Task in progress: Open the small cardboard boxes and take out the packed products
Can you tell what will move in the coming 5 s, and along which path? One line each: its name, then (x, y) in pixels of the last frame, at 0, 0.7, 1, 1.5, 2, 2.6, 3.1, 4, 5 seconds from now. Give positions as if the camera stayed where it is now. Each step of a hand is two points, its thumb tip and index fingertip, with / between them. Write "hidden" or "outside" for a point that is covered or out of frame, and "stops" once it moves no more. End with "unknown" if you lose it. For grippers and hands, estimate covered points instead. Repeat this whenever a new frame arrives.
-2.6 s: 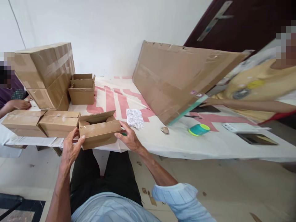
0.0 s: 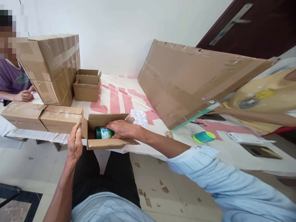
small cardboard box with torn flaps: (108, 133) (105, 133) (105, 131) (114, 132) (114, 132) (114, 132) (114, 132) (118, 128) (124, 93)
green plastic jar: (105, 133) (104, 133) (103, 130) (121, 105) (109, 86) (102, 92) (105, 76) (90, 94) (88, 91)
left hand: (79, 128)/(81, 122) (97, 148)/(86, 122) (96, 147)/(86, 120) (90, 136)/(88, 122) (114, 98)/(102, 75) (108, 96)/(102, 90) (113, 82)/(108, 67) (97, 93)/(93, 79) (90, 85)/(89, 79)
right hand: (113, 136)/(108, 133) (109, 139)/(103, 131) (109, 139)/(102, 126) (133, 109)/(124, 99) (123, 78)/(112, 82) (106, 82)/(103, 91) (118, 68)/(112, 61) (120, 119)/(116, 114) (129, 92)/(140, 92)

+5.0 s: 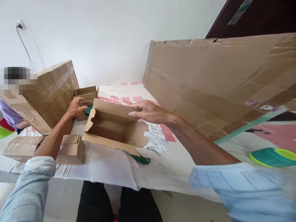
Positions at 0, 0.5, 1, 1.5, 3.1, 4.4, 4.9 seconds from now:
small cardboard box with torn flaps: (115, 128) (84, 122) (85, 113) (86, 108) (86, 110) (89, 100) (92, 97)
green plastic jar: (88, 111) (91, 105) (94, 99) (94, 99) (94, 99) (103, 96) (103, 93)
left hand: (86, 109)/(84, 103) (92, 136)/(91, 140) unknown
right hand: (126, 116)/(141, 114) (96, 108)/(98, 108) (124, 142)/(120, 138) (137, 151)/(133, 149) (96, 102)/(95, 102) (104, 94)/(101, 90) (129, 143)/(126, 141)

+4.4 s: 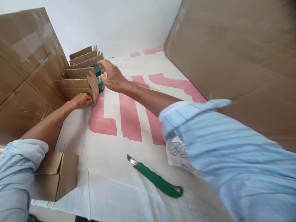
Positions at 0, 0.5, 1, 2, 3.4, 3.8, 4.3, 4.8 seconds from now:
small cardboard box with torn flaps: (79, 86) (82, 81) (77, 81) stops
green plastic jar: (98, 78) (99, 64) stops
small taped cardboard box: (51, 176) (51, 176) (51, 176) (51, 176) (59, 164) (65, 164) (68, 160) (77, 161)
green utility knife: (155, 178) (155, 178) (144, 174) (114, 88) (148, 156) (155, 161) stops
left hand: (90, 102)/(89, 105) (96, 102)/(96, 101) (59, 147)/(68, 111) unknown
right hand: (99, 75)/(94, 68) (145, 167)/(139, 163) (148, 180)/(145, 174) (111, 85)/(112, 88) (150, 163)/(149, 157) (158, 157)/(152, 154) (164, 138)/(157, 138) (178, 131)/(169, 132)

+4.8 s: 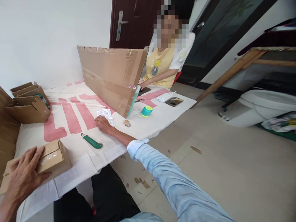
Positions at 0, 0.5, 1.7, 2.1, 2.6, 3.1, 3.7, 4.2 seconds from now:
small white sticker: hidden hidden (108, 130) (108, 130) (113, 118) (112, 118) (111, 116) (109, 125)
left hand: (45, 167)/(43, 148) (46, 167)/(44, 148) (48, 166)/(46, 147) (48, 166)/(46, 147) (49, 166)/(47, 147) (49, 166)/(47, 147) (50, 153)/(44, 139) (111, 126)/(109, 123)
right hand: (97, 123)/(95, 125) (108, 128)/(105, 129) (112, 128)/(112, 128) (114, 123)/(113, 124) (111, 115)/(112, 115) (111, 114)/(112, 114) (110, 114)/(110, 112) (112, 122)/(109, 120)

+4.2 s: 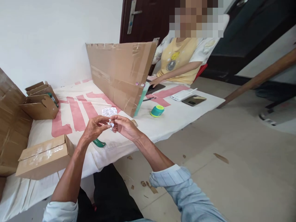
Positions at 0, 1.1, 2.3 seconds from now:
left hand: (113, 125)/(111, 122) (120, 111)/(120, 113) (112, 118)/(113, 117)
right hand: (113, 121)/(111, 119) (131, 118)/(129, 118) (121, 121)/(120, 123)

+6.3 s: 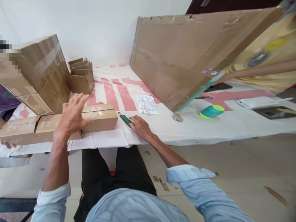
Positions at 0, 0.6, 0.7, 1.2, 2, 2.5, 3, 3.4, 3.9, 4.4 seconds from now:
small taped cardboard box: (98, 118) (114, 124) (114, 125) (110, 128) (107, 131) stops
green utility knife: (126, 120) (140, 127) (140, 127) (133, 125) (113, 121) (109, 123) (104, 123) (113, 118) (142, 103) (137, 132)
left hand: (90, 120)/(90, 99) (105, 137)/(96, 111) (103, 139)/(90, 116) (108, 144)/(95, 121) (103, 145)/(90, 128) (100, 147)/(90, 127) (99, 147)/(90, 127) (99, 146)/(91, 127) (98, 145)/(89, 126) (95, 134)/(89, 122)
right hand: (131, 124)/(128, 120) (137, 128)/(136, 124) (136, 128)/(136, 125) unknown

